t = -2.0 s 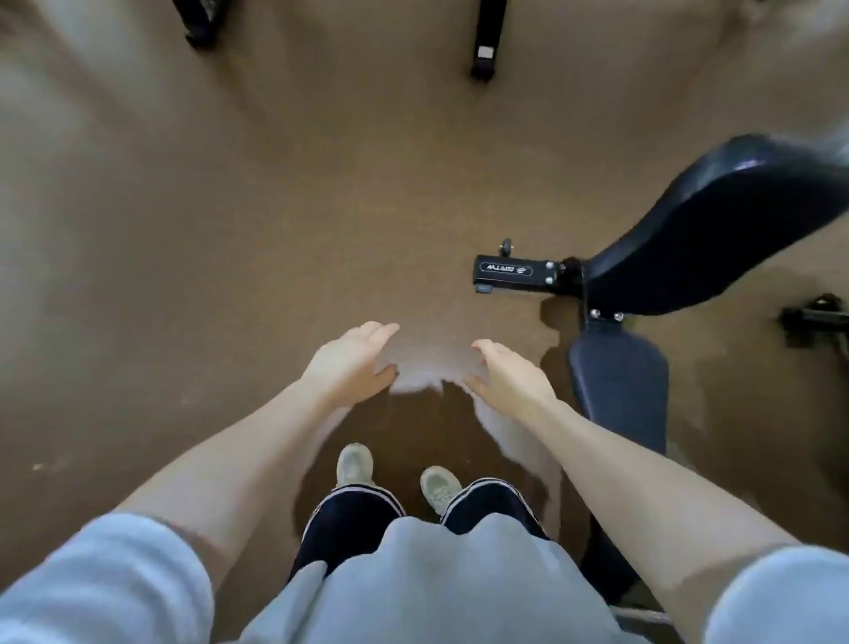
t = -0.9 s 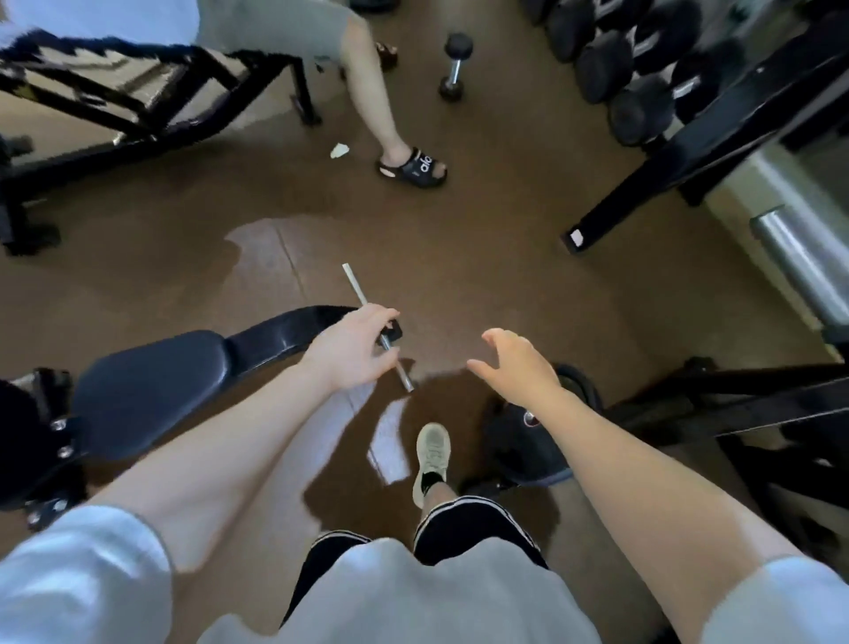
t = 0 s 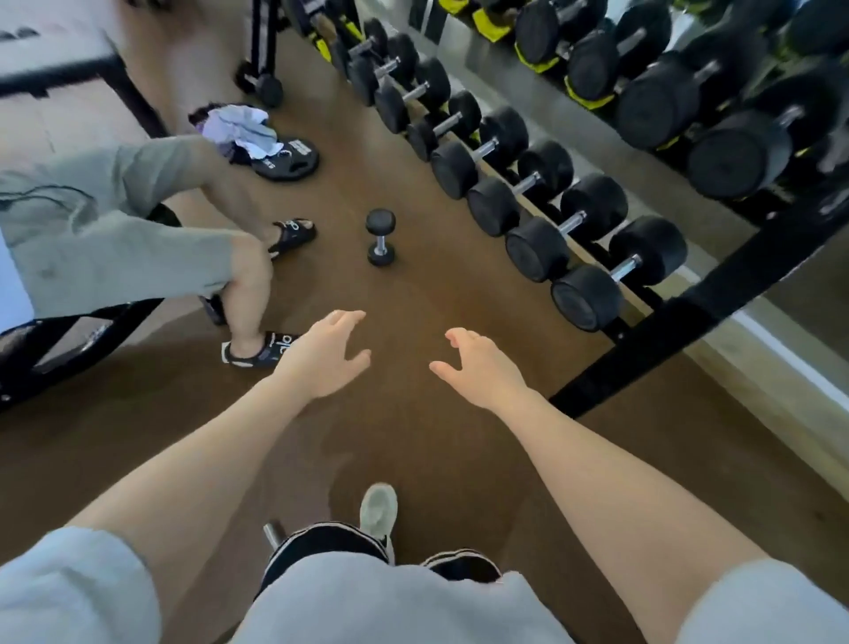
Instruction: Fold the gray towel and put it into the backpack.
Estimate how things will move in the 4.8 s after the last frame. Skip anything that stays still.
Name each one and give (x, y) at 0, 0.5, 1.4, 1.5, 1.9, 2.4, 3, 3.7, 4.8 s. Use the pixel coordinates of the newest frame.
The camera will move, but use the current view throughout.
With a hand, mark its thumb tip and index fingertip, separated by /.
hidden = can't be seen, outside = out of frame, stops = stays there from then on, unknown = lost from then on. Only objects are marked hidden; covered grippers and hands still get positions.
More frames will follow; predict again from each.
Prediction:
gray towel: (239, 127) (239, 127) (239, 127) (239, 127) (239, 127) (239, 127) (239, 127) (231, 126) outside
left hand: (370, 350)/(362, 309) (419, 154)/(414, 129) (295, 23)/(281, 16) (283, 6)/(270, 0) outside outside outside (194, 97)/(196, 98) outside
right hand: (431, 360)/(446, 330) (463, 175)/(472, 164) (334, 30)/(335, 30) (320, 12)/(323, 15) outside outside (150, 7)/(163, 19) (228, 117)/(229, 121) outside

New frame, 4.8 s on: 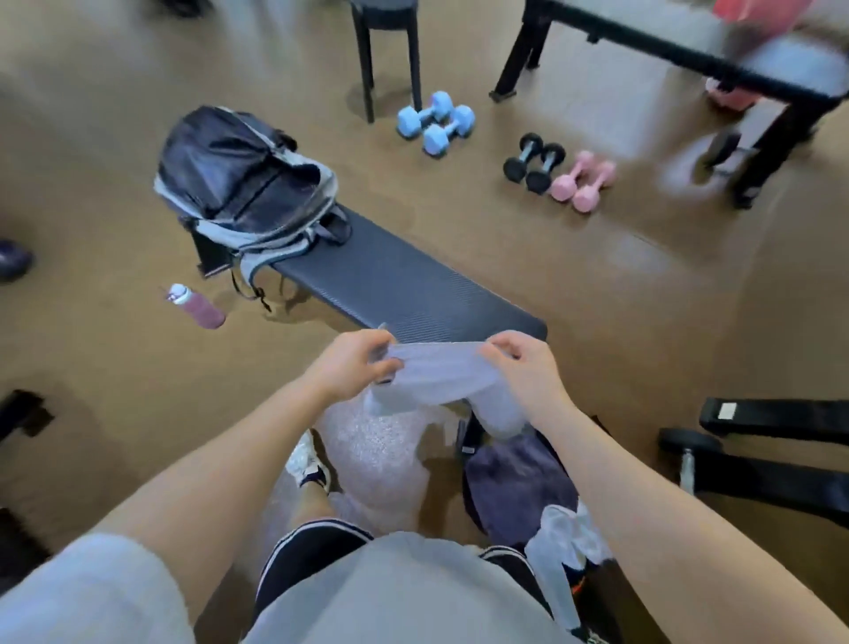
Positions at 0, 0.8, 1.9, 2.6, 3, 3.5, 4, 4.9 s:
gray towel: (444, 376) (344, 247) (374, 263) (382, 274) (397, 283) (419, 279) (417, 294) (371, 292)
left hand: (402, 363)/(383, 366) (287, 209)/(284, 213) (385, 265)/(388, 274) (423, 315)/(414, 319) (464, 380)/(461, 366) (495, 338)/(486, 344) (412, 313)/(415, 314) (312, 281)/(305, 280)
right hand: (483, 349)/(481, 355) (382, 235)/(377, 242) (457, 305)/(460, 308) (487, 322)/(482, 323) (506, 323)/(510, 325) (532, 318)/(526, 320) (462, 292)/(462, 293) (352, 239)/(350, 242)

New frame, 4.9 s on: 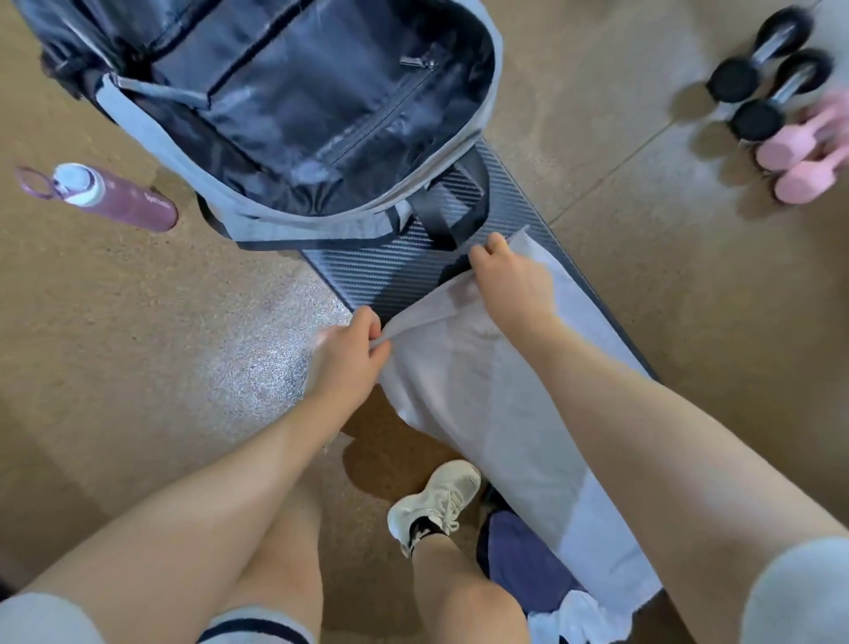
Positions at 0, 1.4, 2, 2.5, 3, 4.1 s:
gray towel: (511, 418) (587, 429) (561, 428) (586, 425) (581, 415) (576, 416)
left hand: (385, 335)/(371, 336) (612, 574)/(621, 581) (595, 357)/(623, 341) (616, 342)/(635, 313) (484, 427)/(475, 410) (447, 427)/(444, 430)
right hand: (497, 266)/(483, 261) (684, 489)/(687, 472) (653, 465)/(655, 468) (718, 450)/(736, 438) (594, 519)/(590, 528) (554, 542)/(550, 534)

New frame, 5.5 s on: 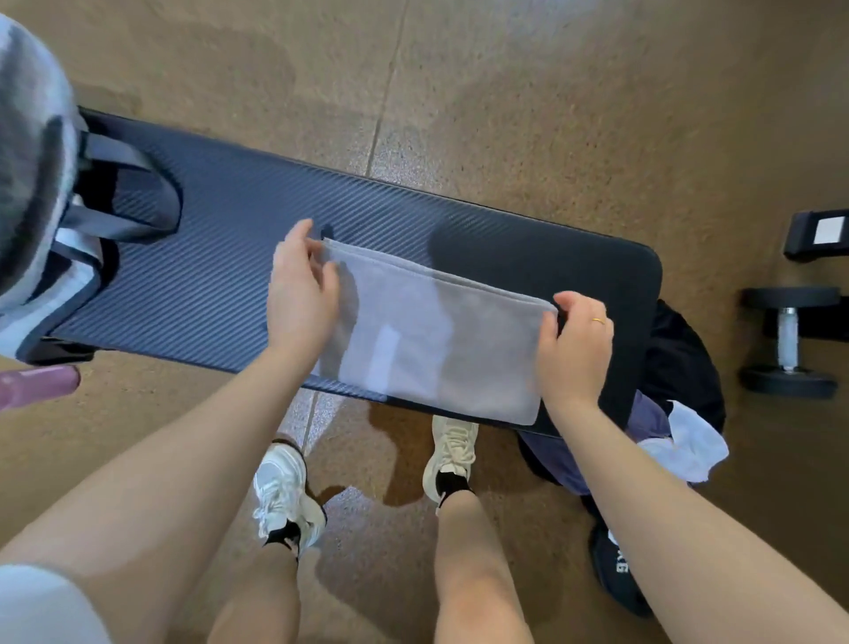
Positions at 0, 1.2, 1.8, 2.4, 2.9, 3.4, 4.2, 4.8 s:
gray towel: (431, 335) (413, 324) (386, 317) (411, 293) (414, 313) (406, 318) outside outside
left hand: (325, 259)/(314, 227) (478, 368)/(476, 302) (402, 319)/(391, 278) (381, 339)/(373, 328) (426, 411)/(421, 370) (407, 417)/(346, 336) outside outside
right hand: (552, 311)/(555, 300) (514, 348)/(525, 329) (390, 378)/(410, 285) (359, 371)/(400, 286) (446, 374)/(412, 326) (413, 337)/(391, 325) outside outside

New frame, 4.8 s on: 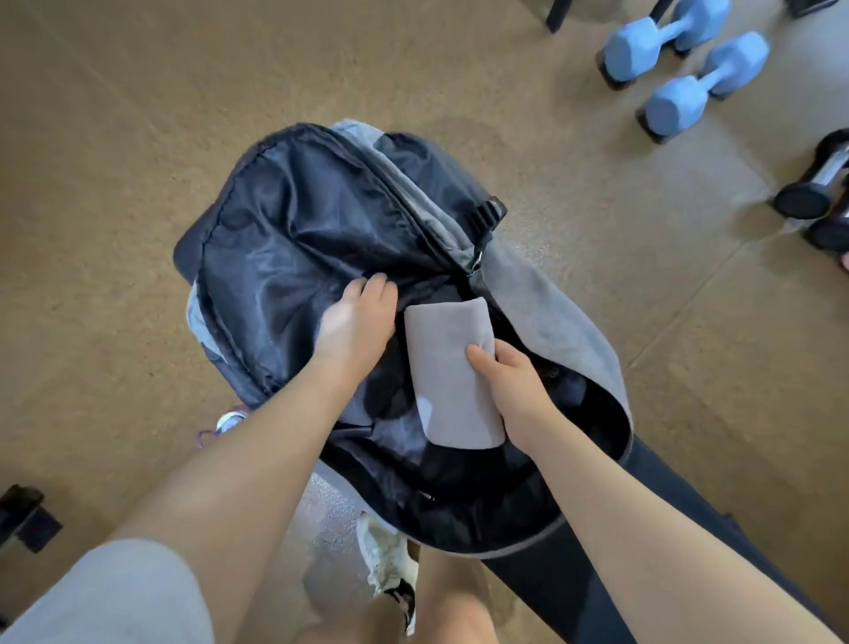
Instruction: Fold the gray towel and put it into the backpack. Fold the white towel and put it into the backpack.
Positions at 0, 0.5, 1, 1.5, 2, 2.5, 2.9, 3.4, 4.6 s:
gray towel: (454, 373) (430, 316) (438, 300) stops
left hand: (371, 354)/(371, 317) (381, 266)/(384, 260) (392, 304)/(395, 279) outside/(647, 638) outside outside outside outside outside
right hand: (468, 349)/(460, 357) (450, 320)/(484, 317) (481, 350)/(480, 327) outside outside outside outside outside outside

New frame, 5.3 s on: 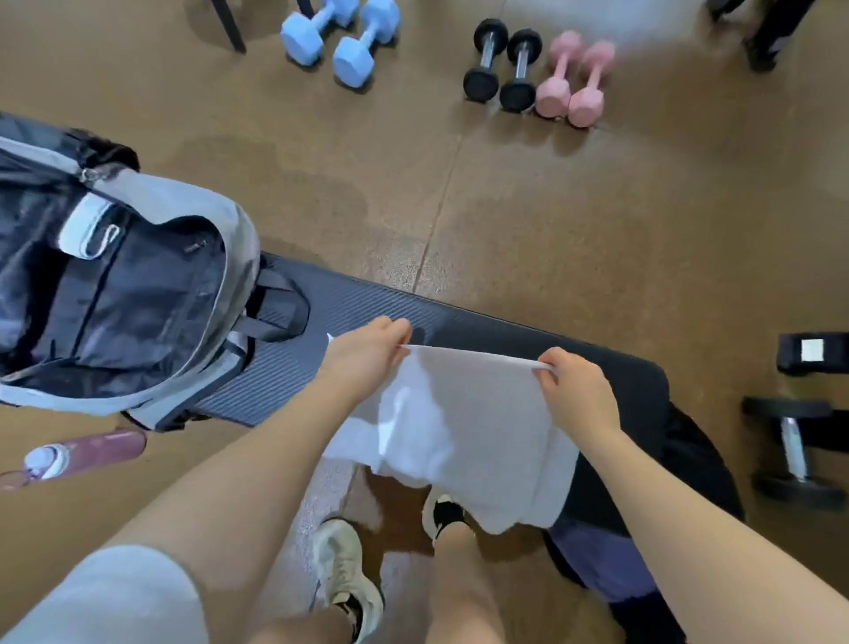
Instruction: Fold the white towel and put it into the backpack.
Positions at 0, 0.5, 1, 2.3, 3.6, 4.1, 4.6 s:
white towel: (458, 432) (452, 386) (433, 409) (359, 371) (358, 378) (341, 367) (359, 364)
left hand: (407, 342)/(395, 342) (365, 338)/(353, 323) (324, 404)/(315, 411) (222, 371)/(211, 365) (503, 434)/(488, 419) (415, 423)/(433, 418) (462, 419)/(477, 411)
right hand: (545, 362)/(539, 366) (476, 318)/(475, 299) (363, 289)/(386, 297) (344, 236)/(325, 234) (508, 345)/(491, 336) (456, 367)/(456, 374) (520, 405)/(518, 396)

